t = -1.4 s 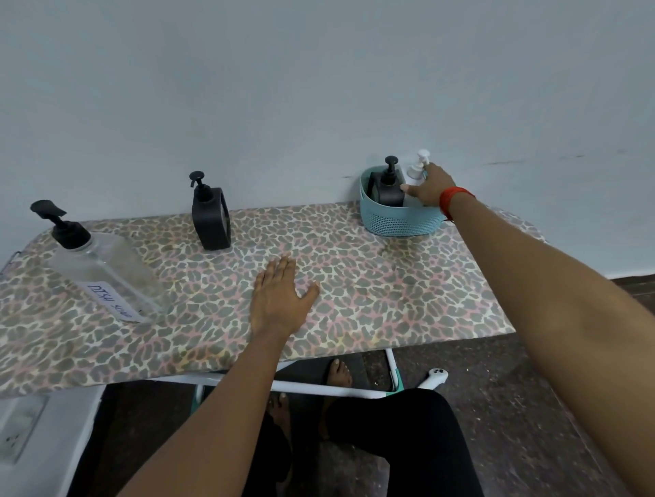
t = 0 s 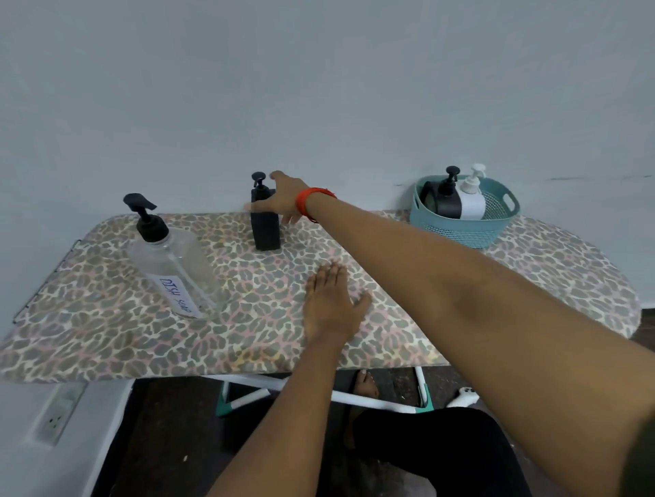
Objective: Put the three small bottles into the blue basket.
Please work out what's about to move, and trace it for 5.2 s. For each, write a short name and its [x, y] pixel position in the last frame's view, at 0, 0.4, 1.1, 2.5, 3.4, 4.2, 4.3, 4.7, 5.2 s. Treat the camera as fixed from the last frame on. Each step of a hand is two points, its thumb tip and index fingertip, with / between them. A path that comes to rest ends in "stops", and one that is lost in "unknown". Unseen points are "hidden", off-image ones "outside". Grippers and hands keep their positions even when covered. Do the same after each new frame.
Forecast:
small black pump bottle: [265, 218] [271, 217] [461, 139] [493, 197] stops
large clear dish soap pump bottle: [176, 270] [176, 270] [176, 270] [176, 270] [176, 270] [176, 270] [176, 270] [183, 271] [253, 231]
left hand: [364, 290]/[336, 261] [363, 291]/[337, 262] [439, 288]/[405, 256] [438, 288]/[403, 257] [440, 287]/[403, 257] [263, 332]/[253, 313] [214, 344]/[202, 327] [163, 316]/[144, 278] [248, 266]/[231, 245]
right hand: [246, 206]/[271, 178] [252, 212]/[268, 196] [459, 125]/[472, 97] [479, 199]/[487, 187] [501, 222]/[500, 215] [336, 262]/[354, 236] [279, 275]/[302, 240] [191, 306]/[208, 263] [273, 258]/[279, 224]

